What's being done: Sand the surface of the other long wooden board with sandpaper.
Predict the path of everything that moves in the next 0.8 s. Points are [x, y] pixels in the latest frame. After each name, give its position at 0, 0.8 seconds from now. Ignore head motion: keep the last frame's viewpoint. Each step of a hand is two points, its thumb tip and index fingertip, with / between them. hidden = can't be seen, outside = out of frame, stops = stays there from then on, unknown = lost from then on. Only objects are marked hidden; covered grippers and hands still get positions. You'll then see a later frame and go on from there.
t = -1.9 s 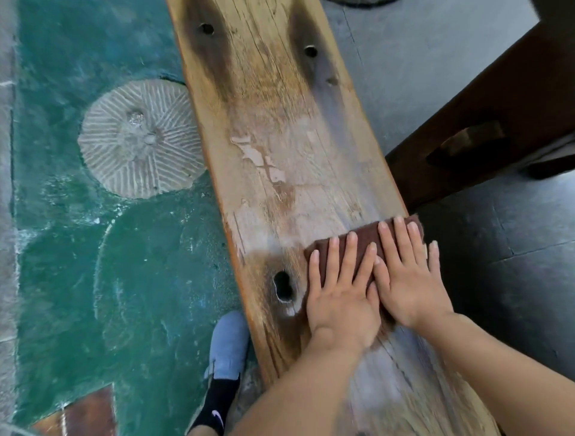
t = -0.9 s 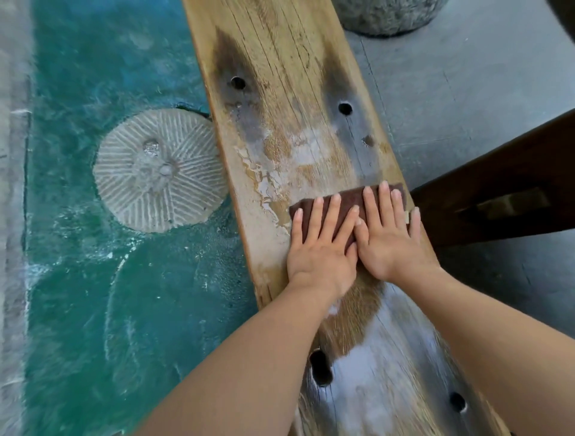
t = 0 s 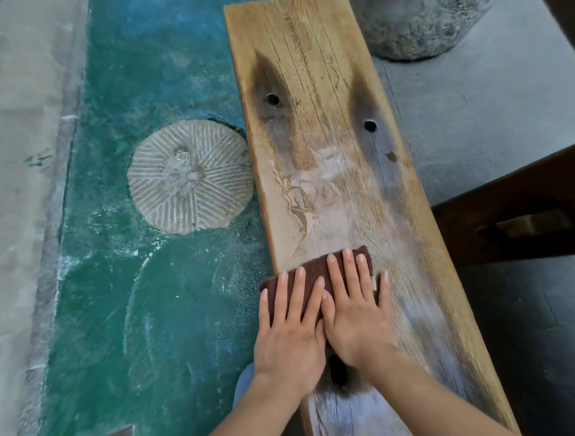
brown sandpaper pad: [316, 279] [300, 163]
left hand: [319, 326]/[315, 292] [303, 194]/[298, 156]
right hand: [328, 290]/[337, 254] [310, 169]/[316, 141]

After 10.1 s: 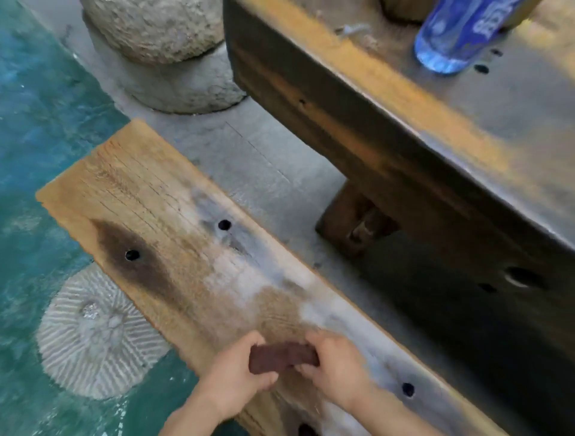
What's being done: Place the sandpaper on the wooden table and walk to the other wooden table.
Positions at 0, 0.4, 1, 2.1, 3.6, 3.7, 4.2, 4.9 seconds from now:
brown sandpaper pad: [284, 357] [480, 357] outside outside stops
left hand: [277, 376]/[263, 359] [451, 326]/[472, 273] outside unknown
right hand: [295, 362]/[303, 351] [530, 393]/[526, 362] outside unknown

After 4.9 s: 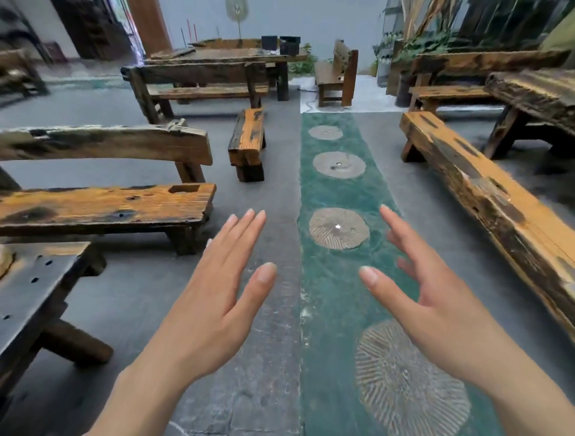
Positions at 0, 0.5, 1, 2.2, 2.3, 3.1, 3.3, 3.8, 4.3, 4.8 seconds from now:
left hand: [268, 266]/[265, 213] [269, 113]/[257, 101] [254, 75]/[243, 71] [160, 53]/[147, 54] [150, 51]/[136, 52] [49, 58]/[34, 60] [27, 66]/[11, 68] outside outside outside
right hand: [373, 273]/[389, 200] [305, 113]/[308, 96] [277, 77]/[275, 64] [171, 50]/[162, 47] [160, 49]/[151, 45] [57, 54]/[45, 51] [34, 61]/[21, 57] outside outside outside

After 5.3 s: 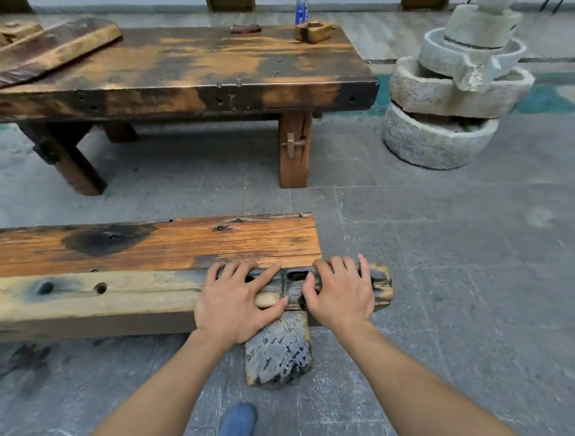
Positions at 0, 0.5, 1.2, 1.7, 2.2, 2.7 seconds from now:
left hand: [286, 295]/[275, 264] [284, 296]/[274, 267] [283, 293]/[275, 268] [285, 255]/[265, 236] [284, 255]/[263, 233] [286, 273]/[269, 239]
right hand: [310, 274]/[320, 270] [312, 272]/[317, 268] [321, 264]/[318, 264] [312, 235]/[314, 239] [314, 235]/[316, 239] [316, 247]/[318, 243]

